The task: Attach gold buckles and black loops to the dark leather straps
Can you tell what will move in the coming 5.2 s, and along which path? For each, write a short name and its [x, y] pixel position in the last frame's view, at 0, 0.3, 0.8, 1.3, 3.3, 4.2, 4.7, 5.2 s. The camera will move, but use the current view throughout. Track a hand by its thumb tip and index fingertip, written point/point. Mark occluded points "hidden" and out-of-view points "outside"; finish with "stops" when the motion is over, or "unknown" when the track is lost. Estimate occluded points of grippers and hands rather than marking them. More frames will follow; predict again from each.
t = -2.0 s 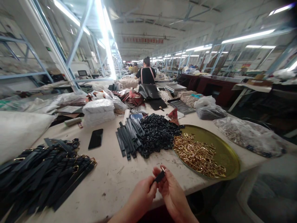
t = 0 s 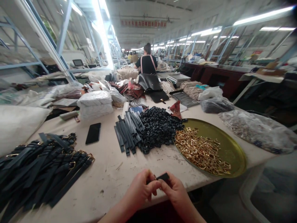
dark leather strap: [162, 178] [157, 170] [153, 166] [151, 163] [153, 180] [158, 202] [158, 206] [155, 201]
small black loop: hidden [168, 143] [170, 144] [161, 153] [158, 179] [159, 201] [159, 205] hidden
left hand: [160, 183]/[156, 182] [157, 174]/[157, 177] [153, 169]/[152, 172] [151, 164]/[150, 169] unknown
right hand: [159, 181]/[159, 188] [170, 142]/[170, 144] [173, 146]/[170, 146] [162, 152]/[161, 157] [161, 158]/[162, 162] [161, 198]/[164, 200] [161, 201]/[164, 199] [157, 192]/[159, 197]

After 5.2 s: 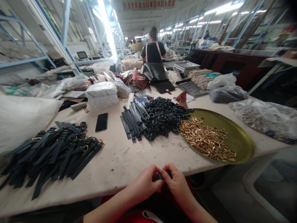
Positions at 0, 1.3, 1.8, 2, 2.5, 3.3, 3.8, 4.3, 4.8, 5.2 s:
dark leather strap: [159, 177] [158, 179] [160, 178] [161, 179] [148, 157] [150, 152] stops
dark leather strap: hidden hidden hidden hidden hidden [160, 166] [152, 165] [156, 165] [161, 171] [163, 173]
small black loop: hidden hidden hidden hidden hidden hidden [165, 134] [170, 144] [171, 153] [175, 154]
left hand: [161, 183]/[163, 177] [158, 176]/[162, 170] [162, 182]/[158, 190] [161, 182]/[161, 190] [143, 140]/[144, 142] [153, 173]/[159, 164] [159, 156]/[160, 154] [160, 162]/[164, 154] [167, 168]/[170, 159] [169, 168]/[173, 161]
right hand: [161, 171]/[163, 175] [163, 178]/[161, 178] [163, 177]/[161, 177] [165, 174]/[159, 173] [161, 153]/[160, 152] [172, 143]/[169, 140] [167, 134]/[166, 133] [171, 143]/[169, 142] [172, 150]/[171, 155] [176, 151]/[172, 147]

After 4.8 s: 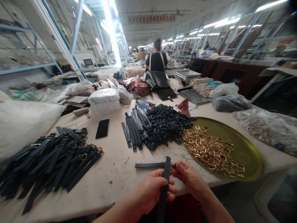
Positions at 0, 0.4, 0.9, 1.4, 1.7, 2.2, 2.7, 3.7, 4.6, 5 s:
dark leather strap: [164, 188] [167, 191] [166, 194] [166, 176] [166, 175] [166, 174] [169, 183] [168, 164] [163, 178] [163, 174]
small black loop: [175, 167] [179, 168] [180, 169] [178, 167] [178, 167] [173, 169] [171, 182] hidden hidden hidden
gold buckle: hidden hidden hidden hidden hidden hidden hidden [192, 148] [171, 172] [165, 172]
left hand: [171, 185]/[174, 174] [173, 186]/[177, 177] [172, 189]/[178, 180] [169, 181]/[174, 174] [169, 179]/[174, 175] [166, 173]/[166, 183] [168, 186]/[172, 192] [167, 167]/[167, 172] [162, 177]/[161, 186] [167, 177]/[165, 179]
right hand: [176, 164]/[175, 168] [181, 165]/[176, 160] [182, 165]/[181, 167] [180, 167]/[178, 162] [178, 165]/[178, 162] [176, 168]/[175, 166] [172, 179]/[171, 177] [190, 148]/[188, 149] [173, 170]/[171, 164] [167, 174]/[165, 168]

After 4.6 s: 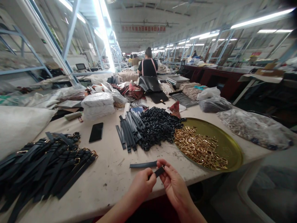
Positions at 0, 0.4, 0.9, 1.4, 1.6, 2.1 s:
dark leather strap: [156, 174] [156, 171] [156, 176] [160, 183] [158, 184] [155, 164]
gold buckle: [163, 168] [158, 169] [157, 175] [159, 183] [156, 182] hidden
left hand: [156, 174]/[154, 182] [160, 172]/[158, 175] [161, 174]/[157, 179] [160, 186]/[158, 190] [158, 186]/[155, 190] [158, 167]/[158, 166]
right hand: [165, 166]/[163, 161] [159, 170]/[158, 165] [160, 171]/[158, 175] [161, 181]/[161, 185] [159, 185]/[160, 188] [166, 148]/[165, 153]

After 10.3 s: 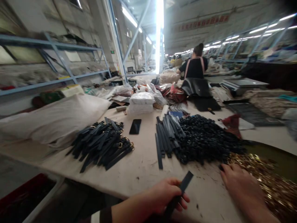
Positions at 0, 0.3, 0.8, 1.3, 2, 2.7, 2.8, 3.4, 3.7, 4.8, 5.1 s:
dark leather strap: [179, 193] [180, 194] [181, 198] [189, 195] [188, 193] [194, 209] [197, 208] [191, 183] [197, 184] [196, 189] [189, 172]
small black loop: [221, 167] [214, 174] [208, 190] [205, 193] [206, 195] [198, 210] [199, 207] hidden hidden hidden hidden
gold buckle: hidden hidden hidden hidden hidden hidden hidden hidden [240, 157] [249, 160] [210, 175]
left hand: [183, 199]/[188, 191] [187, 195]/[189, 189] [191, 195]/[193, 191] [192, 196]/[194, 204] [187, 195]/[187, 205] [198, 211]/[201, 220] [198, 209]/[200, 219] [195, 188]/[195, 192] [201, 188]/[198, 194] [203, 193]/[198, 197] [198, 175]/[194, 177]
right hand: [223, 172]/[225, 174] [214, 176]/[215, 178] [210, 187]/[203, 186] [207, 194]/[207, 193] [205, 192]/[199, 184] [199, 210]/[189, 192] [199, 209]/[190, 190] [215, 181]/[209, 181] [246, 160]/[242, 160] [246, 161]/[244, 164] [214, 176]/[208, 176]

